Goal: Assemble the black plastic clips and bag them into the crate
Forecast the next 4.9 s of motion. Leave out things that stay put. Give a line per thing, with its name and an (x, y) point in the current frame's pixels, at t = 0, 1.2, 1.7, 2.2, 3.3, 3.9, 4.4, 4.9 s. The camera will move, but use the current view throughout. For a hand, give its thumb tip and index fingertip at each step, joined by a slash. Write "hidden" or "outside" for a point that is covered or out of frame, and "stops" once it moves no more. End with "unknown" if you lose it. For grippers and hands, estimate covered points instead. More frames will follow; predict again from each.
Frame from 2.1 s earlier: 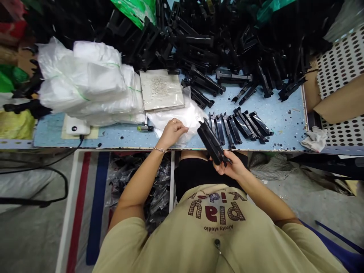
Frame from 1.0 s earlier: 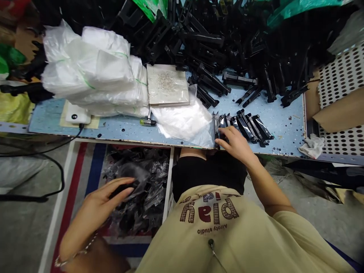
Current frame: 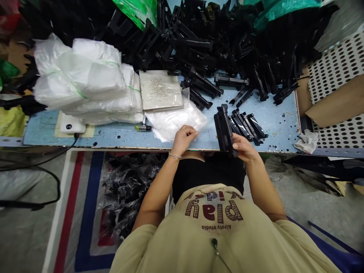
black plastic clip pair: (225, 130) (206, 134) (142, 187) hidden hidden hidden hidden hidden
black plastic clip pair: (235, 127) (235, 127) (232, 130) (223, 133) (204, 139) (193, 131) (138, 200) hidden
black plastic clip pair: (246, 127) (246, 127) (246, 127) (246, 127) (246, 127) (246, 127) (240, 123) (223, 133)
small clear plastic bag: (188, 123) (205, 131) (144, 187) hidden hidden hidden hidden hidden
small clear plastic bag: hidden hidden hidden (182, 123) (185, 123) (192, 128) (137, 198) hidden
left hand: (196, 133)/(196, 135) (201, 154)/(212, 144) (155, 181)/(158, 170) unknown
right hand: (227, 144)/(219, 136) (212, 142)/(208, 145) (227, 140)/(229, 131) (227, 145)/(230, 136) (211, 144)/(203, 151) (196, 147)/(196, 144) (232, 133)/(231, 126) (231, 133)/(222, 134)

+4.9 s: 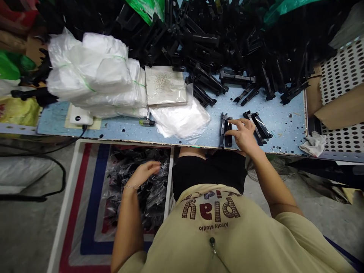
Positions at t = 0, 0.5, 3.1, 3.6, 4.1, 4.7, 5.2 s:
black plastic clip pair: (259, 127) (259, 127) (242, 125) (217, 124) (217, 117) (203, 122) (188, 124)
small clear plastic bag: hidden hidden (185, 119) (188, 117) (189, 118) (195, 118) (189, 121)
right hand: (234, 132)/(224, 133) (229, 142)/(235, 131) (241, 139)/(241, 135) (221, 139)/(215, 139) (219, 129)/(217, 130) (209, 126)/(201, 132) (195, 146)/(191, 138)

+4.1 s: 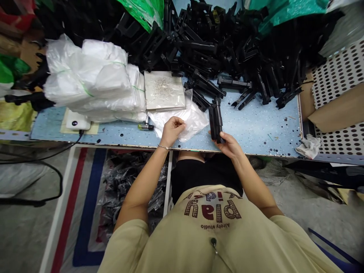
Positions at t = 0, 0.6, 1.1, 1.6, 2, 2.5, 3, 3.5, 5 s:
black plastic clip pair: (216, 121) (203, 127) (188, 129) (134, 190) hidden hidden hidden hidden hidden
black plastic clip pair: hidden hidden hidden hidden hidden hidden (227, 103) (278, 116) (252, 121)
small clear plastic bag: (189, 122) (194, 122) (188, 126) (135, 190) hidden hidden hidden hidden hidden
left hand: (185, 125)/(185, 125) (184, 137)/(191, 132) (194, 149)/(200, 137) (138, 186)/(138, 178) (158, 113)/(166, 103) (161, 113)/(167, 104) unknown
right hand: (218, 134)/(216, 134) (208, 130)/(200, 136) (195, 151)/(191, 142) (186, 132)/(178, 128) (184, 130)/(178, 123) (188, 112)/(187, 107) (230, 119)/(213, 133) (244, 120)/(241, 127) (233, 128)/(237, 131)

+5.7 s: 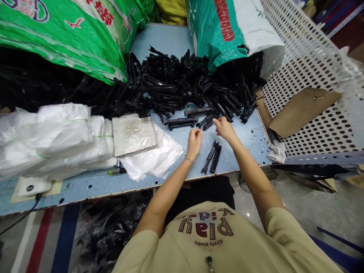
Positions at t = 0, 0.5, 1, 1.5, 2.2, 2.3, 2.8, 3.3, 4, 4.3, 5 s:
black plastic clip pair: (208, 121) (200, 140) (197, 146) (194, 151) (200, 154) (200, 154) (215, 158) stops
black plastic clip pair: hidden hidden hidden hidden (222, 116) (223, 111) (196, 145) (194, 155) (189, 151) (191, 155) (204, 160)
black plastic clip pair: hidden hidden hidden hidden hidden hidden (223, 126) (223, 126) (223, 126) (223, 123) (204, 146)
left hand: (201, 131)/(202, 131) (198, 131)/(201, 129) (202, 148)/(193, 133) (198, 148)/(193, 138) unknown
right hand: (211, 120)/(213, 123) (205, 141)/(209, 145) (203, 134)/(206, 144) (200, 140)/(205, 147) (206, 134)/(207, 135) (223, 119)/(226, 113) (204, 151)/(200, 158) (200, 138)/(200, 138) (192, 169)/(197, 167) (216, 129)/(214, 121) (215, 138)/(213, 139)

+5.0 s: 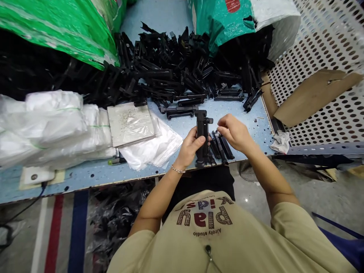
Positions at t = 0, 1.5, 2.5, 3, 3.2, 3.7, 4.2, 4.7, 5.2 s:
black plastic clip pair: (202, 136) (195, 149) stops
black plastic clip pair: (181, 112) (182, 111) (183, 147) (174, 182) (175, 179) (181, 156) (175, 154) (178, 154) (160, 145)
small clear plastic bag: hidden hidden hidden hidden hidden (159, 143) (151, 137) (158, 147) (160, 151)
left hand: (206, 137)/(206, 129) (189, 139)/(184, 128) (188, 143)/(190, 146) (181, 167)/(183, 184) (168, 163)/(175, 173) (148, 146)/(151, 149) (144, 142)/(145, 143) (157, 150)/(158, 152) (159, 152)/(152, 153)
right hand: (215, 129)/(213, 130) (189, 119)/(190, 125) (193, 142)/(196, 147) (186, 178)/(178, 165) (189, 179)/(184, 167) (189, 166)/(186, 167) (183, 161)/(179, 165) (183, 157)/(179, 163) (165, 149)/(163, 152)

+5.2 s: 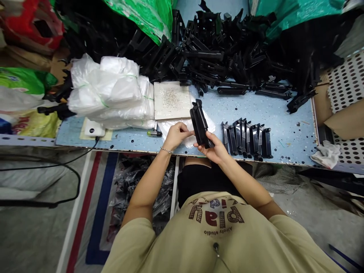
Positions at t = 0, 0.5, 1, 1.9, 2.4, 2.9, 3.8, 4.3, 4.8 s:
black plastic clip pair: (229, 138) (229, 138) (229, 138) (229, 138) (225, 138) (229, 134) (210, 123) (199, 146) (188, 156)
black plastic clip pair: (200, 124) (196, 122) (196, 145) (195, 139) hidden hidden hidden hidden hidden
small clear plastic bag: hidden hidden hidden hidden (191, 128) (194, 127) (191, 130) (191, 135) (190, 154)
left hand: (194, 132)/(186, 132) (187, 128)/(183, 129) (179, 134)/(187, 121) (200, 173)/(211, 162) unknown
right hand: (202, 130)/(199, 133) (201, 129)/(200, 131) (203, 147)/(195, 161) (197, 169)/(195, 158) (226, 152)/(226, 137) (228, 150)/(227, 141) (210, 134)/(209, 134) (208, 146)/(202, 153) (205, 186)/(195, 167)

